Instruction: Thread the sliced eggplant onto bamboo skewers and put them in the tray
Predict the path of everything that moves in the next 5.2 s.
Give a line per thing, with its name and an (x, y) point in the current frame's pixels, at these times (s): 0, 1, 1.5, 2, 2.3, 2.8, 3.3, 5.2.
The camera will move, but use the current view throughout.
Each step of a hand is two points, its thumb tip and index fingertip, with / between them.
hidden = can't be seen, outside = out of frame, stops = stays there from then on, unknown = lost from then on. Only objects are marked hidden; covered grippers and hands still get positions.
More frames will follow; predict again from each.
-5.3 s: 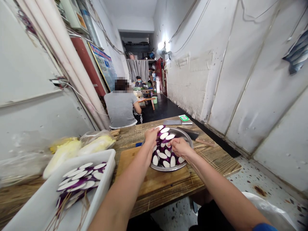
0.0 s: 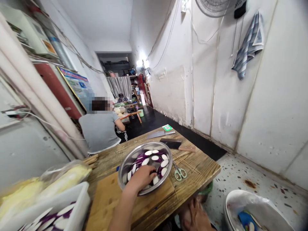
bamboo skewer: hidden hidden hidden hidden hidden hidden (187, 156) (155, 165)
oval eggplant slice: hidden hidden hidden hidden hidden (151, 159) (149, 163) (140, 142)
left hand: (156, 172)/(158, 173) (156, 174)/(158, 169) (159, 174)/(160, 171) (159, 176)/(159, 172) (156, 175)/(159, 167) (149, 164)/(151, 157) (150, 164)/(153, 161) (137, 142)/(137, 143)
right hand: (189, 222)/(190, 200) outside/(215, 218) unknown

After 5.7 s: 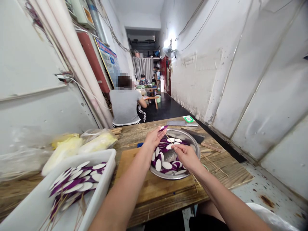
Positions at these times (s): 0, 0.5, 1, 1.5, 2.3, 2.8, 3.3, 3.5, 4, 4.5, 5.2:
bamboo skewer: (181, 154) (182, 156) (182, 156) (181, 158) (182, 160) (181, 158) (191, 152) (195, 149) (192, 148) (187, 154) (186, 153)
oval eggplant slice: (164, 128) (164, 128) (165, 128) (166, 129) (169, 130) (171, 130) (180, 133) (189, 129) (185, 131) (176, 138) (175, 141)
oval eggplant slice: hidden hidden hidden hidden hidden hidden hidden hidden (175, 143) (169, 127) (167, 126)
left hand: (161, 127)/(160, 127) (161, 127)/(161, 127) (162, 127)/(162, 127) (164, 128)/(163, 128) (168, 130)/(166, 130) (171, 130)/(169, 131) (177, 131)/(178, 132) (173, 134)/(174, 134) (173, 145)/(173, 141) (170, 127)/(171, 126) (165, 125)/(167, 124)

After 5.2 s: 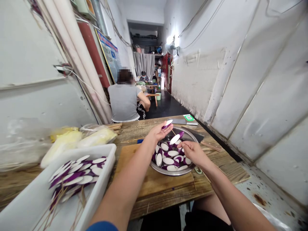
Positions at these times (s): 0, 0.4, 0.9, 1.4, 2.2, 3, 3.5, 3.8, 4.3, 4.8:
bamboo skewer: (186, 150) (186, 150) (186, 151) (187, 151) (188, 152) (191, 151) (193, 151) (192, 149) (187, 150) (186, 150)
oval eggplant slice: (176, 139) (176, 139) (176, 139) (176, 139) (178, 135) (184, 131) (186, 131) (184, 132) (178, 137) (177, 138)
oval eggplant slice: (168, 124) (168, 124) (169, 124) (171, 125) (180, 128) (187, 125) (189, 125) (185, 125) (177, 130) (177, 131)
oval eggplant slice: hidden hidden hidden hidden hidden hidden (172, 133) (170, 134) (170, 123) (169, 123)
left hand: (166, 123)/(168, 121) (166, 123)/(168, 122) (167, 124)/(169, 122) (170, 124)/(172, 123) (178, 128)/(180, 127) (166, 144)/(168, 143) (176, 133)/(173, 136) (174, 132)/(174, 134) (170, 124)/(171, 123) (168, 124)/(170, 122)
right hand: (181, 144)/(178, 148) (181, 144)/(178, 148) (182, 145)/(177, 148) (182, 144)/(177, 148) (183, 142)/(179, 145) (188, 138)/(184, 142) (189, 138)/(185, 141) (188, 139)/(184, 142) (183, 142)/(180, 147) (183, 143)/(179, 147)

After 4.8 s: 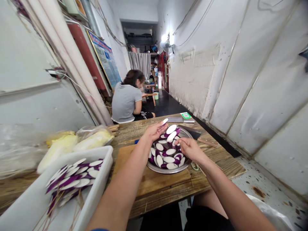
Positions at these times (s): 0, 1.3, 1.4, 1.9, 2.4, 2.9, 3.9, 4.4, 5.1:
bamboo skewer: (181, 148) (182, 148) (182, 148) (184, 146) (183, 148) (183, 146) (181, 148) (184, 146) (188, 146)
oval eggplant slice: (172, 136) (173, 136) (173, 136) (176, 131) (174, 130) (175, 130) (174, 134) (177, 132) (183, 130)
oval eggplant slice: (171, 130) (172, 130) (173, 130) (177, 124) (175, 123) (176, 123) (173, 127) (179, 125) (186, 123)
oval eggplant slice: (164, 122) (167, 125) (167, 124) (173, 121) (172, 119) (173, 119) (170, 121) (176, 121) (184, 118)
left hand: (163, 123)/(165, 121) (168, 125)/(168, 125) (169, 126)/(169, 125) (169, 124)/(170, 125) (174, 123)/(176, 122) (179, 128)/(179, 129) (169, 118)/(172, 120) (170, 120)/(171, 122) (175, 143)/(172, 141)
right hand: (178, 141)/(175, 145) (178, 140)/(175, 145) (178, 140)/(175, 145) (181, 138)/(178, 142) (178, 135)/(176, 140) (179, 137)/(176, 142) (178, 138)/(175, 143) (181, 136)/(179, 141) (186, 134)/(184, 138)

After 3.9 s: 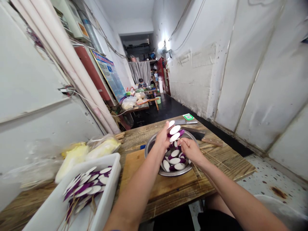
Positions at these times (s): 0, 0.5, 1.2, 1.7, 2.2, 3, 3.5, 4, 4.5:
bamboo skewer: (184, 150) (187, 147) (190, 147) (185, 149) stops
oval eggplant slice: (176, 137) (179, 134) (184, 132) (175, 139) stops
oval eggplant slice: (175, 130) (180, 127) (187, 125) (174, 132) stops
oval eggplant slice: (171, 124) (177, 123) (184, 120) (170, 129) stops
left hand: (170, 122)/(174, 123) (171, 124)/(173, 125) (179, 145)/(175, 143) (166, 125)/(165, 125) (164, 123)/(165, 125) (164, 123)/(165, 125) (165, 124)/(166, 125) (168, 125)/(168, 126) (170, 125)/(170, 126)
right hand: (180, 140)/(178, 146) (183, 138)/(181, 143) (188, 136)/(186, 140) (180, 141)/(179, 146) (177, 143)/(178, 148) stops

